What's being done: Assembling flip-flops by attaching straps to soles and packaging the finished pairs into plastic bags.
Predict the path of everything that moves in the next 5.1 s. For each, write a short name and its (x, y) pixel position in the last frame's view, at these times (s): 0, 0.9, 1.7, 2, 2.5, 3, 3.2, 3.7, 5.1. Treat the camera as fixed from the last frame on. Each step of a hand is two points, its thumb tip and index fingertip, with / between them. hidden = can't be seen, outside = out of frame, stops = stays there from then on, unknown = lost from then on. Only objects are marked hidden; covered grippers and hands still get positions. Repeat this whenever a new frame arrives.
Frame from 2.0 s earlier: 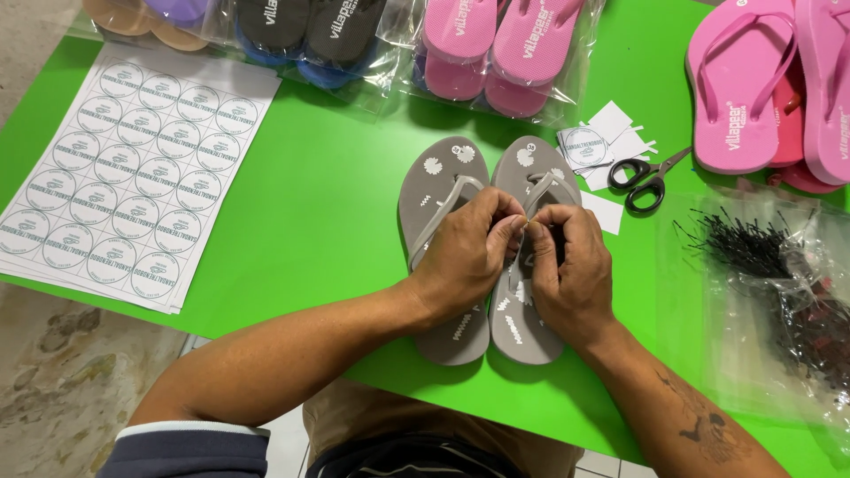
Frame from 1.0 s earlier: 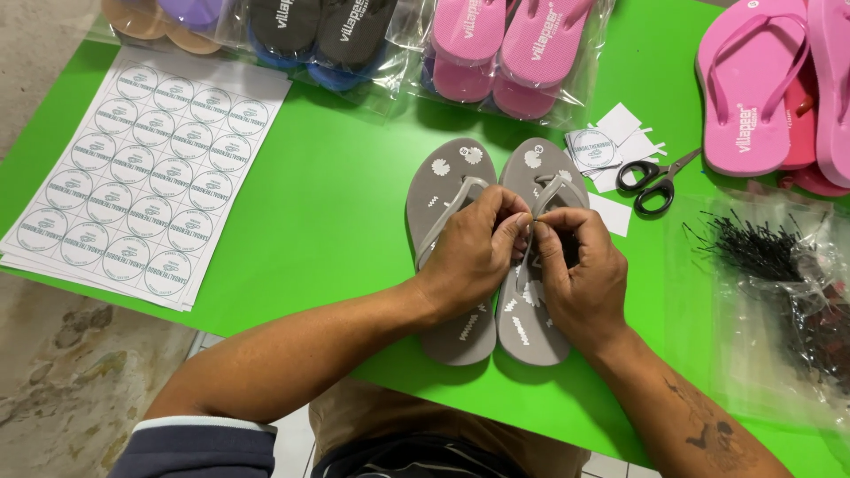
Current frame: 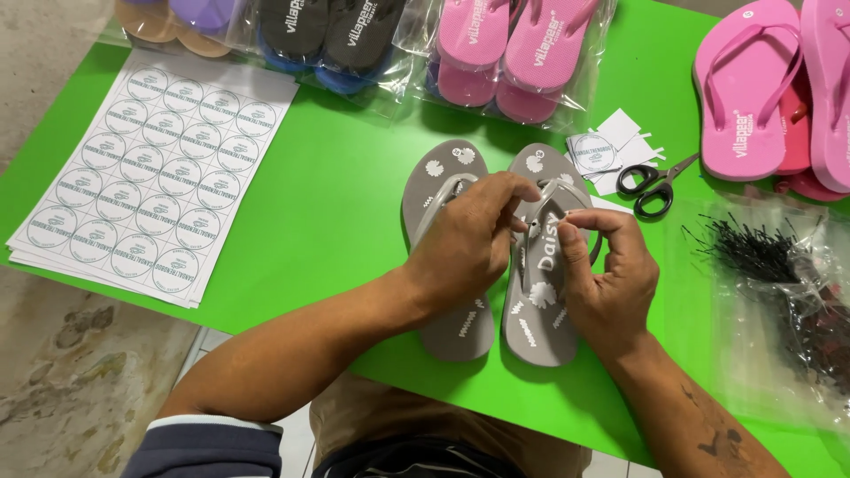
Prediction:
gray Daisy flip-flop: (442, 244) (458, 254) (439, 248) (423, 237) (422, 154) (461, 30) (461, 55) stops
gray Daisy flip-flop: (545, 255) (539, 252) (527, 254) (506, 257) (524, 168) (566, 49) (553, 64) stops
bundle of black tag ties: (806, 292) (806, 292) (806, 292) (806, 292) (806, 292) (806, 292) (806, 292) (806, 292) (824, 284)
left hand: (503, 207)/(532, 195) (474, 195)/(466, 176) (506, 211)/(506, 168) (487, 206)/(492, 186) (483, 144)/(487, 116) (535, 21)/(531, 7) (532, 30)/outside (578, 272)/(567, 252) (738, 318)/(698, 294)
right hand: (568, 223)/(576, 222) (587, 225)/(591, 209) (562, 231)/(566, 210) (578, 230)/(568, 214) (650, 228)/(600, 256) (619, 235)/(586, 271) (614, 236)/(579, 272) (646, 226)/(616, 254) (780, 255)/(821, 231)

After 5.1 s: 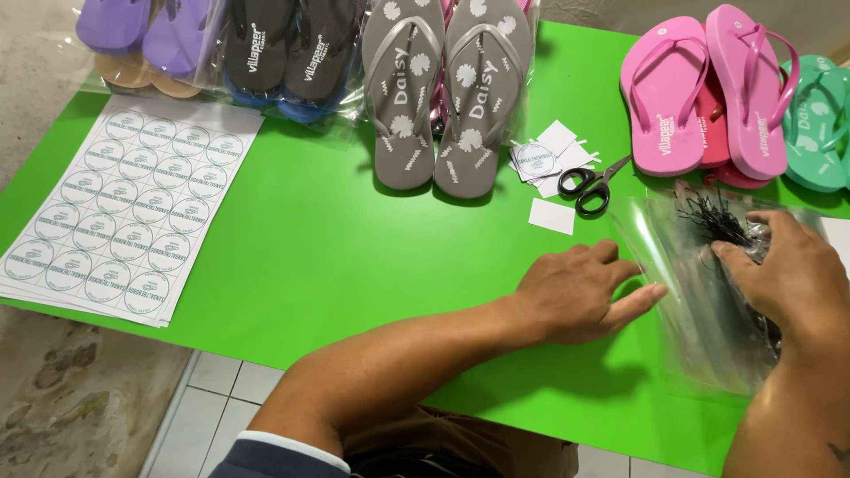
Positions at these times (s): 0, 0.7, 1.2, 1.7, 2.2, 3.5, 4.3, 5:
clear plastic bag with white header: (711, 299) (717, 302) (561, 292) (517, 299) (490, 299) (394, 292) (383, 288) (383, 288)
bundle of black tag ties: (760, 266) (771, 267) (782, 262) (761, 269) stops
left hand: (661, 294)/(639, 281) (668, 259)/(652, 268) (473, 254)/(461, 259) (423, 211)/(415, 211) (368, 204)/(369, 201) (436, 324)/(450, 270) (451, 225)/(450, 199) (403, 146)/(362, 148)
right hand: (719, 242)/(754, 218) (748, 252)/(775, 217) (760, 250)/(782, 216) (690, 243)/(752, 178) (629, 248)/(644, 202) (550, 282)/(564, 283) (527, 288)/(554, 270) (524, 184)/(544, 182)

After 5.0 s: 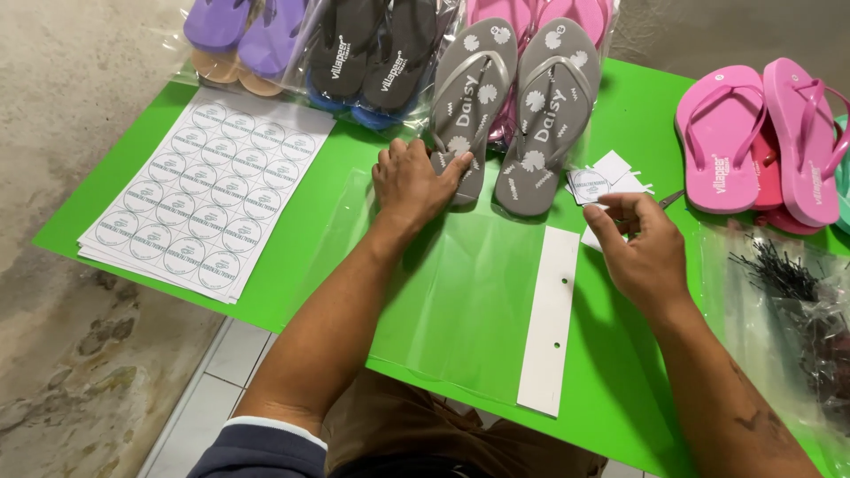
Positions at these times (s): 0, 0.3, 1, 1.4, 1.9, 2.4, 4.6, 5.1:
gray Daisy flip-flop: (470, 109) (475, 107) (458, 38) (458, 50) (470, 58) (518, 72) hidden hidden
gray Daisy flip-flop: (549, 116) (549, 112) (573, 63) (562, 69) (570, 75) (604, 120) hidden hidden
clear plastic bag with white header: (445, 292) (445, 292) (445, 292) (445, 292) (445, 292) (445, 292) (434, 279) (433, 273)
left hand: (468, 159)/(426, 158) (472, 166)/(440, 161) (515, 151)/(480, 143) (510, 166)/(484, 156) (514, 172)/(491, 160) (518, 205)/(509, 185) (568, 346)/(568, 327) (524, 293)/(541, 291)
right hand: (587, 205)/(602, 206) (534, 185)/(552, 188) (552, 165)/(563, 158) (553, 163)/(561, 158) (563, 159)/(569, 155) (688, 119)/(638, 117) unknown

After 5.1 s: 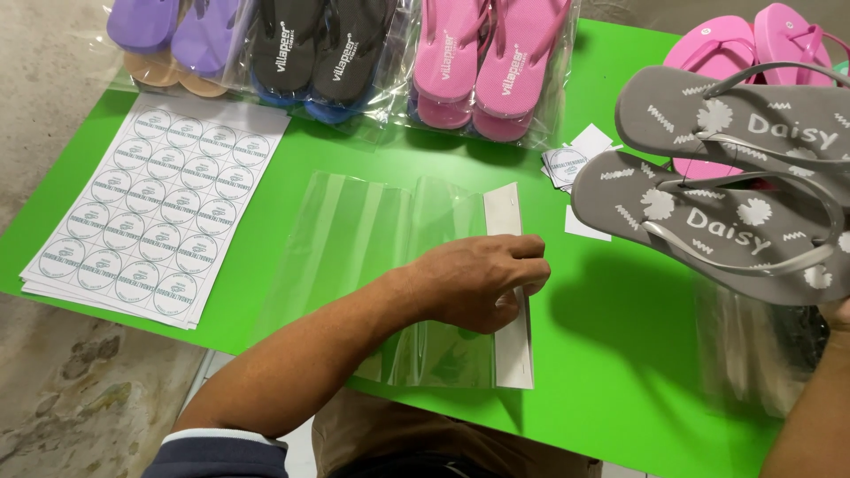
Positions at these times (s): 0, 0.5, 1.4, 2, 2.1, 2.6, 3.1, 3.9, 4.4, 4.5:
gray Daisy flip-flop: hidden (735, 134) (719, 144) (671, 162) (678, 156) (680, 184) (619, 193) (536, 227) (533, 236) (532, 238)
gray Daisy flip-flop: hidden (702, 239) (690, 243) (629, 256) (629, 254) (639, 276) (599, 286) (544, 308) (542, 312) (539, 315)
clear plastic bag with white header: (405, 279) (389, 275) (387, 273) (397, 259) (397, 259) (395, 250) (385, 263) (374, 243) (388, 235) (388, 236)
left hand: (502, 294)/(518, 292) (500, 281)/(480, 280) (449, 258)/(465, 269) (464, 227)/(482, 230) (459, 224)/(479, 223) (484, 233)/(497, 226) (505, 267)/(510, 266) (493, 233)/(512, 199) (524, 238)/(548, 191) (532, 249)/(556, 205)

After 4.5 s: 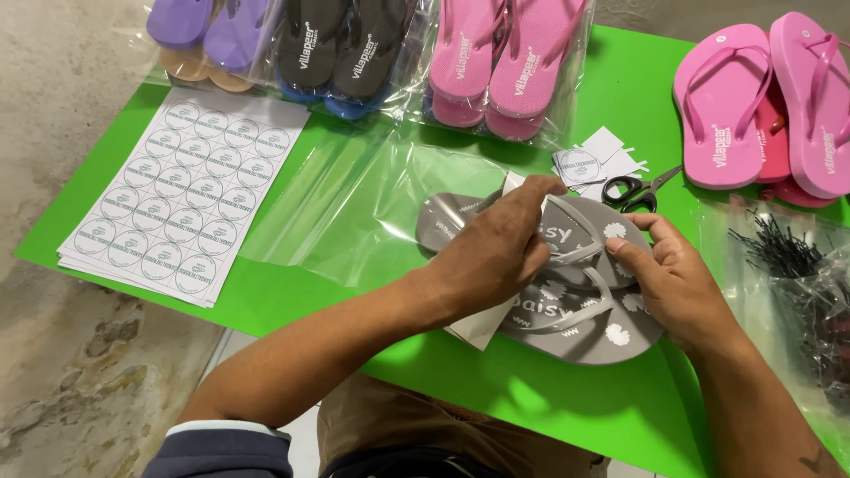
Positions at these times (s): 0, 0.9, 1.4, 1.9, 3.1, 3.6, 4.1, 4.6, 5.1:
gray Daisy flip-flop: (538, 234) (527, 233) (513, 236) (499, 237) (513, 216) (518, 212) (495, 231) (488, 232) (497, 213)
gray Daisy flip-flop: (542, 309) (522, 304) (513, 312) (503, 307) (497, 278) (495, 276) (474, 291) (487, 307) (491, 279)
clear plastic bag with white header: (396, 223) (408, 218) (420, 244) (403, 244) (474, 215) (512, 252) (512, 277) (513, 286) (520, 267)
left hand: (535, 241)/(560, 198) (473, 327)/(479, 273) (522, 358)/(549, 322) (578, 218)/(562, 190) (531, 307)/(552, 252) (628, 401)/(644, 348) (565, 322)/(576, 241) (397, 269)/(391, 218) (400, 237)/(398, 193)
right hand: (613, 238)/(613, 227) (606, 244)/(605, 237) (599, 249)/(600, 244) (577, 264)/(579, 223) (592, 257)/(588, 240) (568, 262)/(568, 245) (553, 296)/(582, 232) (565, 288)/(575, 227) (581, 296)/(589, 247)

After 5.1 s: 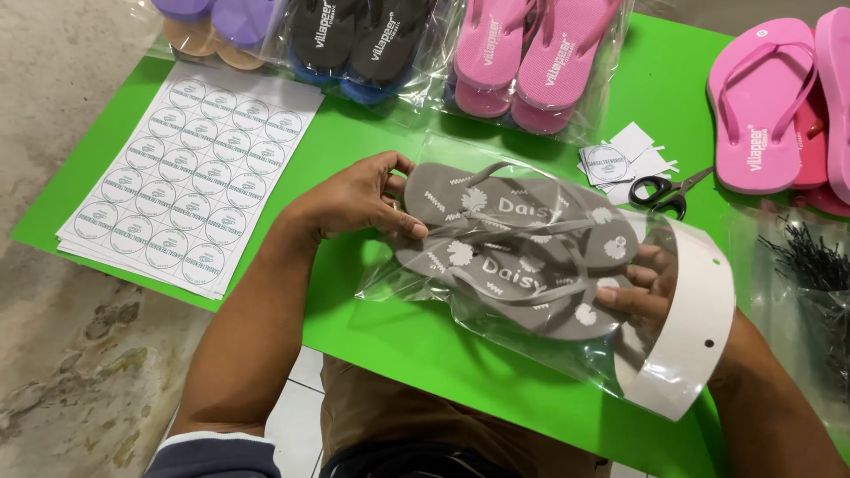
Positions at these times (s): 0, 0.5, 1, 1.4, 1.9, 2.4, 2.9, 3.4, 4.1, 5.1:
gray Daisy flip-flop: (521, 210) (520, 205) (515, 203) (516, 207) (515, 207) (512, 208) (512, 208) (512, 208) (512, 208) (503, 203)
gray Daisy flip-flop: (511, 278) (500, 281) (503, 285) (504, 287) (503, 290) (502, 287) (504, 288) (475, 284) (472, 278) (474, 275)
clear plastic bag with white header: (545, 268) (535, 262) (535, 258) (536, 263) (536, 263) (535, 263) (535, 261) (527, 261) (528, 258) (520, 256)
left hand: (422, 232)/(420, 185) (425, 206)/(412, 187) (425, 214)/(408, 195) (427, 220)/(408, 196) (406, 224)/(402, 196) (445, 206)/(411, 199) (679, 394)/(663, 419) (682, 395)/(673, 419) (575, 396)/(548, 347) (428, 127)/(415, 148)
right hand: (607, 300)/(615, 248) (603, 294)/(585, 259) (604, 272)/(601, 287) (593, 267)/(608, 305) (628, 333)/(606, 288) (632, 328)/(609, 301) (623, 343)/(614, 307) (604, 332)/(587, 289) (557, 339)/(547, 286) (587, 251)/(599, 232)

